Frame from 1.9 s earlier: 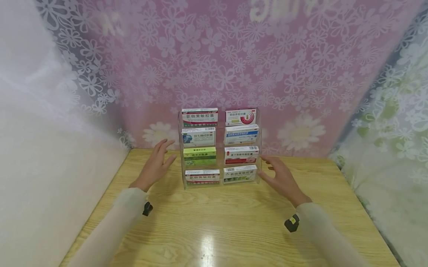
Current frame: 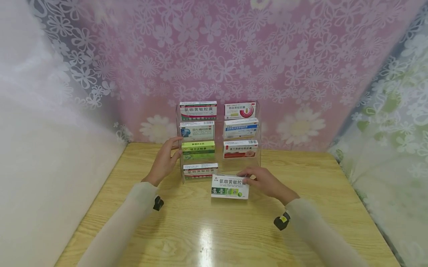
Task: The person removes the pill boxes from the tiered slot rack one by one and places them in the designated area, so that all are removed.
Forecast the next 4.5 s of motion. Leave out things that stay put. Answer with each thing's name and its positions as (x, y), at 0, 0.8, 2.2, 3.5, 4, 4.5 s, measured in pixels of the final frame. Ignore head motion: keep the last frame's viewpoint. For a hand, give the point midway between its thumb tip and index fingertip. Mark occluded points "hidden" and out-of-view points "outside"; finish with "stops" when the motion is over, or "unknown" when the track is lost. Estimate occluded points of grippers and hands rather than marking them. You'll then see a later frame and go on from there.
white pill box with green pictures: (230, 187) (227, 196) stops
white pill box with red and green bands: (201, 171) (201, 171) (214, 162) (266, 196) (264, 196) (263, 197)
right hand: (244, 178) (241, 183) (229, 157) (279, 187) (276, 187) (275, 185)

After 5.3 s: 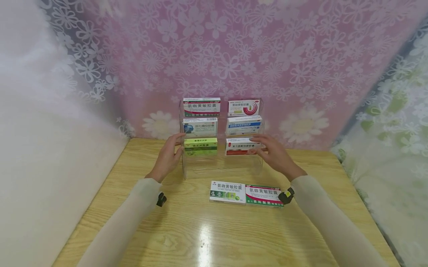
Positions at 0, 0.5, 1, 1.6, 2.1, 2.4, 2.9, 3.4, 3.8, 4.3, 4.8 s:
red and white pill box: (243, 146) (241, 147) (247, 136) (297, 173) (305, 196) (303, 197) stops
right hand: (255, 145) (254, 141) (263, 133) (310, 165) (313, 187) (308, 189) (304, 175) (268, 143) (234, 139) (216, 141) (220, 139)

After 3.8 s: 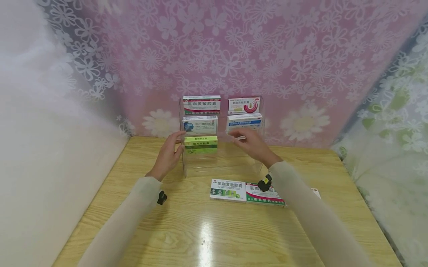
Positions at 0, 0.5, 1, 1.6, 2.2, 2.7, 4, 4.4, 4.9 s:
lime green pill box: (201, 145) (201, 145) (206, 142) (222, 165) (226, 200) (224, 210) (223, 209) (226, 209) (227, 210)
right hand: (235, 137) (216, 140) (221, 138) (238, 158) (243, 191) (241, 200) (241, 209) (245, 209) (249, 192)

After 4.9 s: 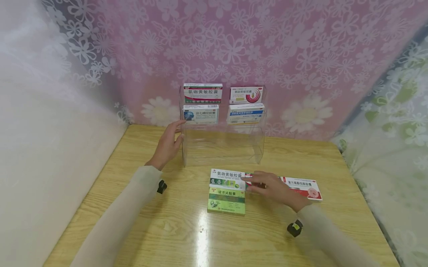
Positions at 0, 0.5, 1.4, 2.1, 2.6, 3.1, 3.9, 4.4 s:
white pill box with blue and orange stripes: (246, 113) (246, 113) (240, 115) (256, 111) (271, 151) (271, 194) (265, 206) (265, 206)
right hand: (249, 184) (259, 130) (253, 109) (274, 107) (286, 146) (285, 184) (278, 197) (277, 194)

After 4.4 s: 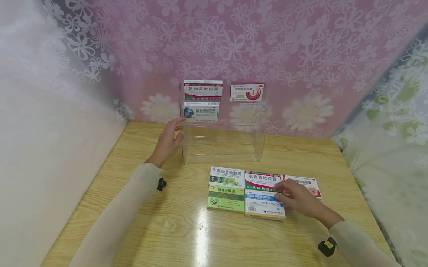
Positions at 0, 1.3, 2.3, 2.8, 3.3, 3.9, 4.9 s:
white pill box with blue head picture: (201, 111) (201, 111) (212, 109) (249, 117) (282, 157) (305, 200) (305, 209)
right hand: (277, 193) (232, 109) (230, 104) (269, 111) (301, 150) (321, 190) (323, 197)

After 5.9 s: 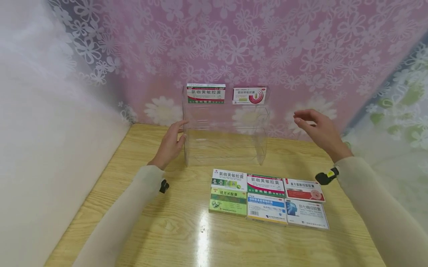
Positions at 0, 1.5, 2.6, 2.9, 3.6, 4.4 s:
white pill box with crimson swirl: (249, 96) (249, 81) (255, 180) (240, 203) (227, 225) (228, 226)
right hand: (298, 117) (266, 76) (270, 177) (256, 197) (242, 217) (236, 217)

